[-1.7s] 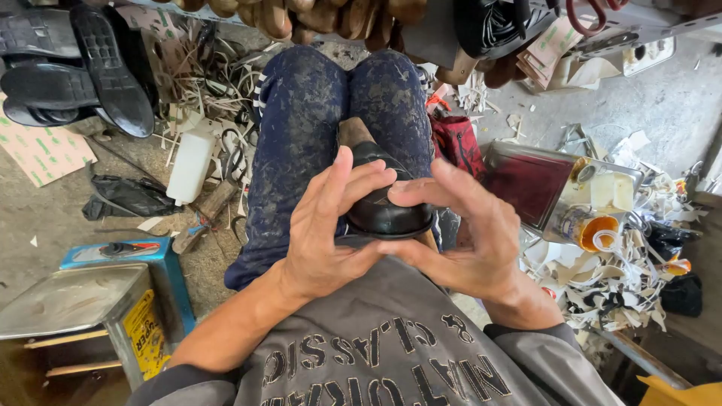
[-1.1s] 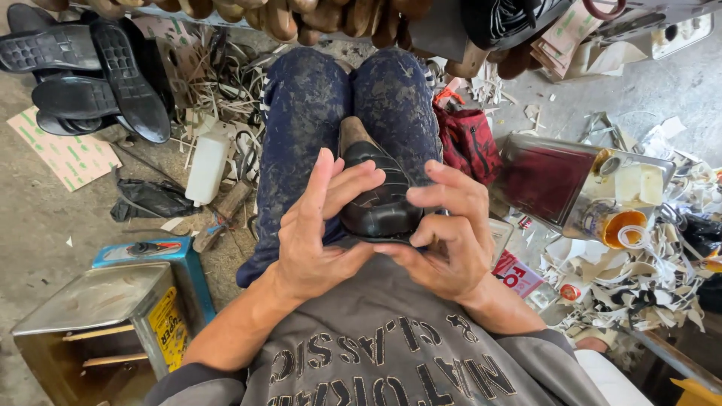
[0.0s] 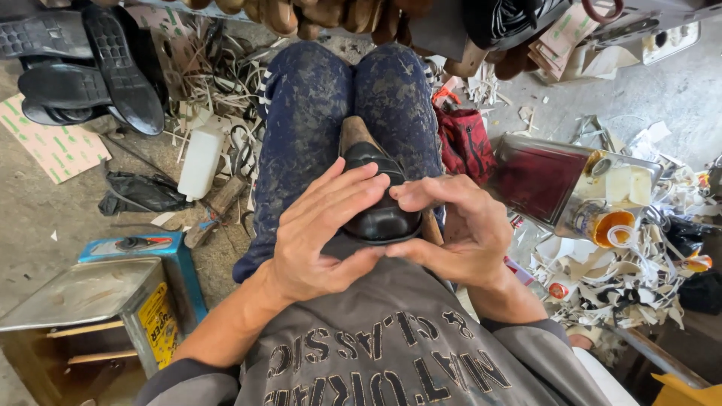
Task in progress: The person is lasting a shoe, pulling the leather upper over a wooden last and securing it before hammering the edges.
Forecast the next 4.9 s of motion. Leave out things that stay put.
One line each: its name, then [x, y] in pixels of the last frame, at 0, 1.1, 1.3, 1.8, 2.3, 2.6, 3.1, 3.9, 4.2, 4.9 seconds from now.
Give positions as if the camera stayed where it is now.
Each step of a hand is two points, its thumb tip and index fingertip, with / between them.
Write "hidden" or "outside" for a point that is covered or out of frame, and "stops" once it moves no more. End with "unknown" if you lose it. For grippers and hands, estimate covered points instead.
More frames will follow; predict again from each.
black leather shoe on wooden last: [377, 184] [377, 189] [378, 188] [377, 183] [374, 179] [372, 181] [376, 178] [380, 201] [375, 201] [355, 137]
black rubber sole: [386, 241] [384, 245] [390, 245] [388, 250] [389, 247] [384, 251] [395, 244] [401, 285] [404, 280] [367, 152]
left hand: [382, 243]/[376, 189] [383, 254]/[383, 202] [388, 251]/[387, 205] [387, 256]/[384, 211] [390, 253]/[389, 206] [386, 252]/[385, 214] [395, 252]/[395, 201] [415, 302]/[404, 226] [387, 281]/[404, 249] [355, 210]/[330, 164]
right hand: [391, 255]/[434, 184] [404, 257]/[452, 191] [406, 259]/[457, 199] [403, 263]/[448, 175] [412, 259]/[459, 172] [406, 264]/[449, 175] [417, 256]/[466, 164] [404, 193]/[430, 143] [470, 162]/[467, 131] [357, 161]/[366, 114]

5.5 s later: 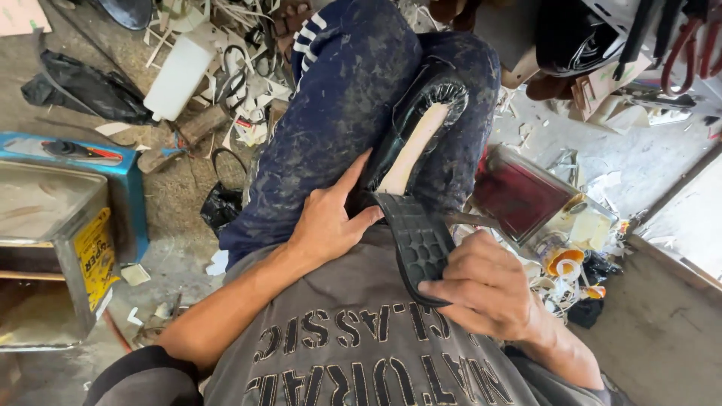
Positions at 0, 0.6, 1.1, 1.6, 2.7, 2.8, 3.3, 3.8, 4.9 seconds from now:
black leather shoe on wooden last: [415, 138] [421, 124] [427, 124] [429, 127] [420, 100] [430, 91] [438, 89] [450, 77] [448, 159]
black rubber sole: [420, 239] [435, 170] [424, 190] [425, 169] [429, 126] [435, 122] [445, 124] [461, 110] [459, 200]
left hand: [377, 208]/[371, 147] [383, 209]/[372, 152] [383, 208]/[374, 154] [385, 205]/[378, 152] [411, 137]/[397, 103] [420, 134]/[411, 104] [443, 134]/[433, 104] [461, 111]/[448, 91] [453, 220]/[452, 119]
right hand: [431, 301]/[425, 284] [428, 182]/[445, 162] [428, 196]/[441, 180] [422, 164]/[433, 149] [407, 163]/[470, 65] [414, 167]/[486, 59] [442, 152]/[462, 108] [457, 133]/[480, 101] [444, 215]/[537, 127]

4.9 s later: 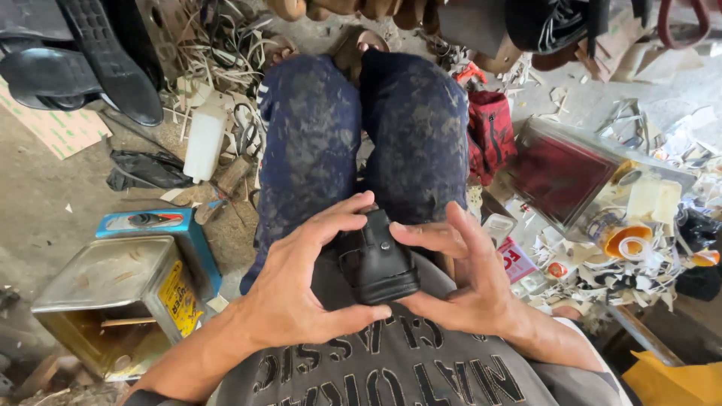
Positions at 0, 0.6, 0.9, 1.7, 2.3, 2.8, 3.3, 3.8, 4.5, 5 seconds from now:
black leather shoe on wooden last: [375, 250] [353, 354] [336, 315] [342, 309] [331, 293] [349, 223] [343, 227] [328, 228] [350, 222] [342, 226]
black rubber sole: [389, 291] outside [352, 354] [354, 359] [348, 330] [346, 252] [329, 262] [324, 260] [353, 246] [345, 248]
left hand: [386, 312]/[363, 218] outside/[296, 389] [349, 363]/[322, 326] [354, 369]/[339, 330] [291, 392]/[264, 338] [327, 272]/[305, 234] [321, 269]/[303, 233] [319, 273]/[303, 236] [322, 266]/[304, 232] [349, 254]/[301, 237]
right hand: [398, 293]/[456, 206] [379, 327]/[388, 287] [353, 346]/[359, 320] [361, 357]/[369, 335] [370, 297]/[378, 244] [349, 263]/[360, 235] [336, 253]/[352, 261] [320, 252]/[335, 248] [369, 248]/[393, 230] [356, 246]/[388, 233]

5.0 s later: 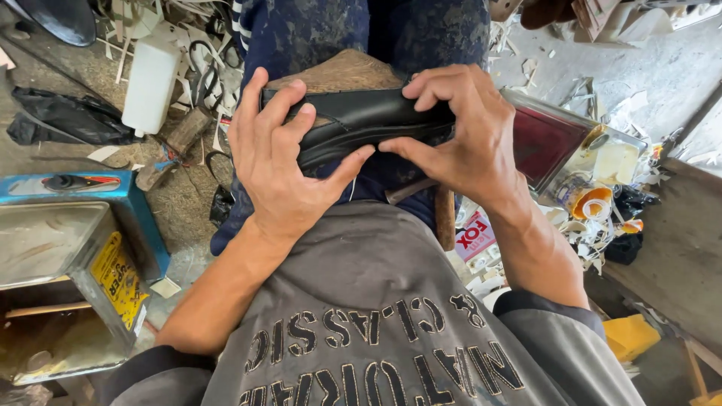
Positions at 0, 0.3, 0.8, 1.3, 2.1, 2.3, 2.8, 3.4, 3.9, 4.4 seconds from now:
black leather shoe on wooden last: [363, 104] [363, 103] [366, 100] [382, 94] [394, 102] [408, 106] [430, 101] [425, 107] [427, 111] [443, 104]
black rubber sole: [367, 134] [368, 132] [370, 128] [388, 123] [400, 129] [420, 137] [433, 129] [429, 133] [436, 137] [451, 134]
left hand: [369, 144]/[311, 116] [373, 134]/[312, 116] [378, 127]/[311, 108] [385, 127]/[315, 108] [388, 140]/[317, 107] [439, 158]/[411, 68] [438, 134]/[435, 76] [440, 136]/[429, 85] [444, 136]/[428, 91] [467, 134]/[435, 85]
right hand: [375, 137]/[428, 107] [377, 135]/[410, 79] [380, 126]/[424, 46] [416, 127]/[449, 102] [409, 133]/[454, 33] [454, 143]/[499, 61] [451, 132]/[478, 120] [440, 138]/[470, 121] [437, 142]/[471, 44] [465, 145]/[518, 62]

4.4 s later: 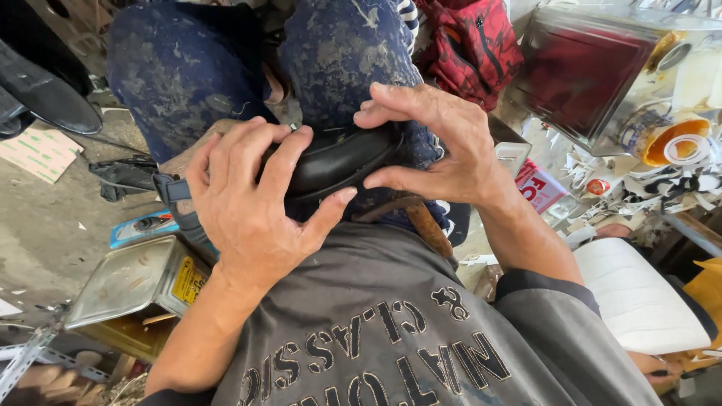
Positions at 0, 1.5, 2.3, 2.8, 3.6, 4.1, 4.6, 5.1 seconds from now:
black leather shoe on wooden last: [310, 160] [289, 236] [288, 261] [262, 256] [222, 266] [235, 258] [213, 257] [212, 241]
black rubber sole: [329, 189] [347, 298] [331, 333] [295, 330] [243, 345] [256, 341] [245, 315] [233, 321]
left hand: [349, 183]/[305, 135] [340, 313]/[210, 275] [322, 332]/[200, 268] [300, 292]/[268, 280] [242, 318]/[213, 302] [266, 330]/[229, 299] [241, 311]/[181, 308] [249, 324]/[192, 293]
right hand: [363, 187]/[379, 88] [368, 244]/[392, 178] [350, 328]/[368, 245] [335, 343]/[336, 250] [250, 350]/[281, 320] [270, 351]/[289, 316] [253, 332]/[228, 277] [245, 323]/[265, 298]

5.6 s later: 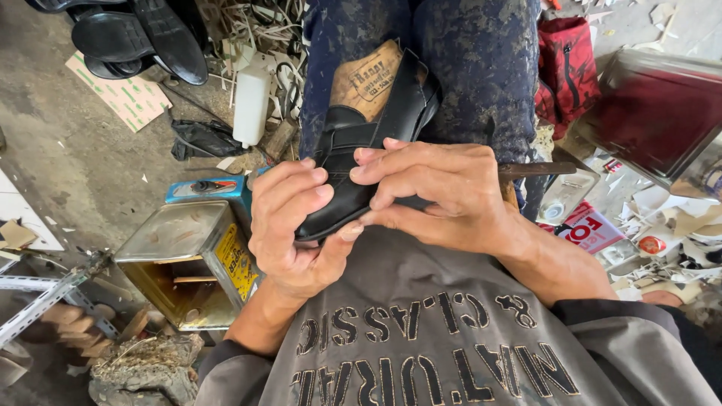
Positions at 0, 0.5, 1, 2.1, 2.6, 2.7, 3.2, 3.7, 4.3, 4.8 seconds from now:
black leather shoe on wooden last: [363, 135] [364, 109] [354, 119] [376, 115] [373, 118] [376, 113] [387, 102] [389, 110] [384, 120] [378, 121]
black rubber sole: [355, 215] [360, 170] [345, 193] [387, 150] [359, 181] [358, 180] [362, 174] [368, 170] [373, 178] [368, 177]
left hand: [352, 226]/[324, 194] [331, 190]/[305, 152] [342, 201]/[314, 165] [351, 191]/[326, 161] [353, 188]/[335, 152] [351, 187]/[335, 151] [368, 174]/[341, 131] [360, 178]/[343, 126] [369, 185]/[353, 136] [360, 184]/[355, 141]
right hand: [364, 216]/[378, 205] [348, 175]/[352, 126] [353, 200]/[370, 177] [407, 155]/[423, 107] [359, 180]/[382, 162] [360, 174]/[376, 159] [383, 161]/[371, 155] [392, 160]/[388, 163] [384, 164]/[399, 170] [363, 182]/[386, 173]

